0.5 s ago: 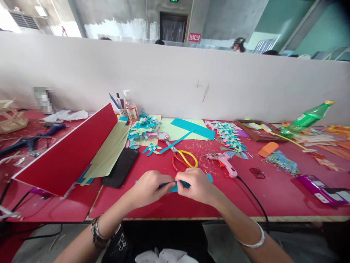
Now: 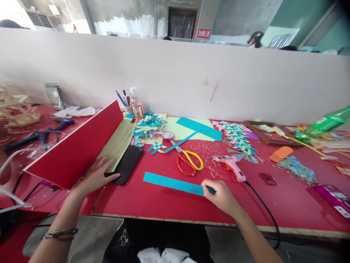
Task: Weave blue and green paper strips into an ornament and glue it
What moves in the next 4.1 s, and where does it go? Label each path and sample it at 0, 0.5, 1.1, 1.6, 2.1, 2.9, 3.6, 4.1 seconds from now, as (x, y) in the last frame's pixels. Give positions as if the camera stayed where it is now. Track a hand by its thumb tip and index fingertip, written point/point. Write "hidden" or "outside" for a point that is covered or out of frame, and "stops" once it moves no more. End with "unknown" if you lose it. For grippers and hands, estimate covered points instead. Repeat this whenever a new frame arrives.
blue paper strip: (178, 186) (176, 184) (160, 192) (165, 195) (165, 194) (190, 174) (149, 193) (177, 192)
left hand: (120, 171)/(117, 157) (118, 173)/(113, 158) (173, 190)/(170, 192) (168, 191)/(166, 195) (158, 191)/(159, 195) (118, 182)/(123, 173) (157, 190)/(163, 187) (127, 177)/(127, 182)
right hand: (204, 187)/(203, 194) (202, 187)/(202, 193) (187, 187)/(184, 192) (190, 192)/(189, 197) (196, 185)/(191, 177) (210, 184)/(208, 189) (178, 197)/(180, 203) (199, 190)/(205, 202)

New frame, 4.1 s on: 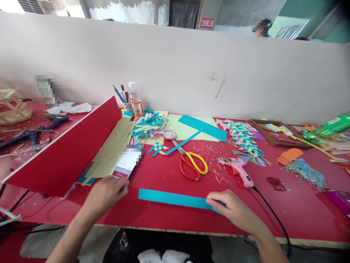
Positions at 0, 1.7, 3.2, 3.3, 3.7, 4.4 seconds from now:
blue paper strip: (180, 200) (214, 211) (213, 209) (209, 209) (187, 175) (178, 173)
left hand: (126, 184)/(126, 188) (118, 153)/(125, 158) (121, 154)/(128, 152) (121, 153)/(128, 154) (122, 154)/(128, 151) (121, 153)/(127, 156)
right hand: (206, 200)/(212, 213) (240, 207)/(237, 211) (235, 202)/(234, 212) (230, 202)/(229, 211) (192, 180)/(191, 173) (172, 176)/(171, 173)

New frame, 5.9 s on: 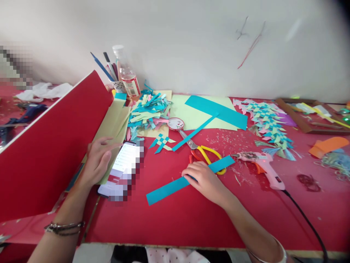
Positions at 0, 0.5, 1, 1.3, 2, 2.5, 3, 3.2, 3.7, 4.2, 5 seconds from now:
blue paper strip: (190, 180) (191, 180) (191, 180) (191, 180) (191, 180) (190, 180) (191, 180) (193, 182) (187, 201) (188, 217) (172, 213)
left hand: (110, 151)/(120, 146) (111, 156)/(121, 160) (106, 154)/(113, 164) (106, 152)/(119, 153) (113, 155)/(122, 157) (117, 174)/(126, 170) (109, 162)/(123, 160) (133, 171)/(140, 166) (184, 201)/(176, 203) (141, 219)/(135, 223) (161, 213)/(162, 216)
right hand: (185, 175)/(183, 178) (185, 175)/(183, 178) (185, 175)/(183, 178) (185, 175)/(183, 178) (185, 175)/(183, 179) (185, 175)/(183, 178) (184, 177)/(182, 178) (183, 180)/(183, 180) (194, 196)/(191, 201) (251, 204)/(246, 209) (179, 218)/(183, 218)

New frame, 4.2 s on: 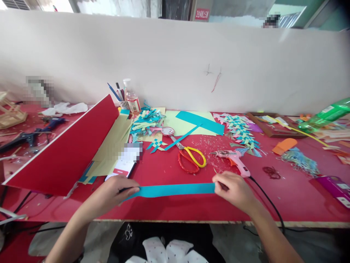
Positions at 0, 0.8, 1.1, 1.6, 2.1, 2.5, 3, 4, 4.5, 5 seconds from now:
blue paper strip: (174, 190) (162, 188) (163, 192) (173, 190) (167, 189) (171, 191) (179, 176) (182, 190) (180, 192) (179, 192)
left hand: (139, 190)/(135, 197) (154, 187)/(155, 191) (146, 182)/(145, 190) (170, 193)/(167, 194) (143, 191)/(133, 203) (160, 192)/(157, 198) (129, 173)/(127, 179) (176, 158)/(175, 164) (179, 157)/(175, 156) (177, 151)/(174, 159)
right hand: (218, 180)/(216, 185) (167, 190)/(170, 194) (177, 189)/(182, 197) (180, 189)/(180, 194) (216, 174)/(217, 182) (169, 186)/(170, 191) (198, 174)/(197, 180) (173, 151)/(184, 150) (175, 142)/(177, 142) (177, 140)/(175, 143)

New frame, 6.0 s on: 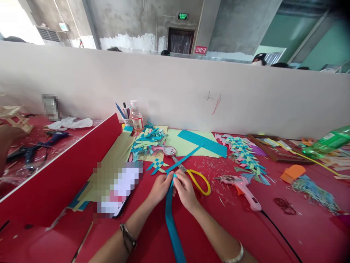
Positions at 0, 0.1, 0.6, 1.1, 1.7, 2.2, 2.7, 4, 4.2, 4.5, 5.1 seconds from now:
blue paper strip: (170, 221) (170, 217) (172, 205) (177, 218) (183, 227) (182, 222) (186, 219) (184, 210) (185, 215) (183, 206) (186, 196)
left hand: (175, 169)/(176, 187) (176, 172)/(177, 191) (177, 176)/(176, 194) (177, 174)/(177, 184) (177, 174)/(179, 184) (181, 177)/(176, 191) (187, 179)/(188, 191) (184, 171)/(183, 184) (190, 178)/(183, 191) (185, 175)/(179, 188) (184, 177)/(182, 185)
right hand: (175, 176)/(178, 185) (176, 178)/(178, 187) (176, 178)/(179, 187) (177, 178)/(180, 187) (181, 175)/(184, 185) (180, 179)/(186, 188) (190, 170)/(195, 180) (192, 172)/(195, 184) (191, 174)/(197, 186) (186, 177)/(192, 188) (186, 179)/(192, 188)

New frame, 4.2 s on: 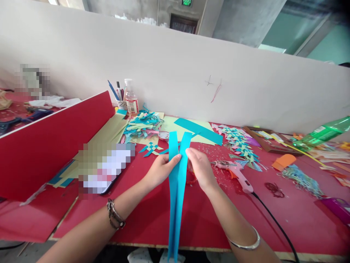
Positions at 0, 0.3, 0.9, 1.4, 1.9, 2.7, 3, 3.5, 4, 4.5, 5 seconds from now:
blue paper strip: (176, 191) (175, 183) (178, 173) (173, 171) (174, 169) (177, 164) (176, 165) (175, 160) (174, 157) (171, 145) (160, 141)
left hand: (183, 155)/(175, 169) (178, 151)/(172, 167) (178, 155)/(175, 164) (176, 151)/(174, 162) (176, 152)/(169, 165) (179, 154)/(176, 168) (179, 155)/(171, 170) (182, 159)/(174, 173) (182, 160)/(173, 173) (180, 158)/(180, 174) (169, 148)/(174, 159)
right hand: (185, 151)/(190, 164) (179, 154)/(185, 166) (179, 156)/(185, 166) (183, 153)/(188, 165) (179, 156)/(186, 168) (185, 152)/(190, 167) (180, 157)/(190, 171) (182, 157)/(190, 169) (186, 153)/(193, 168) (185, 153)/(192, 168) (188, 151)/(193, 167)

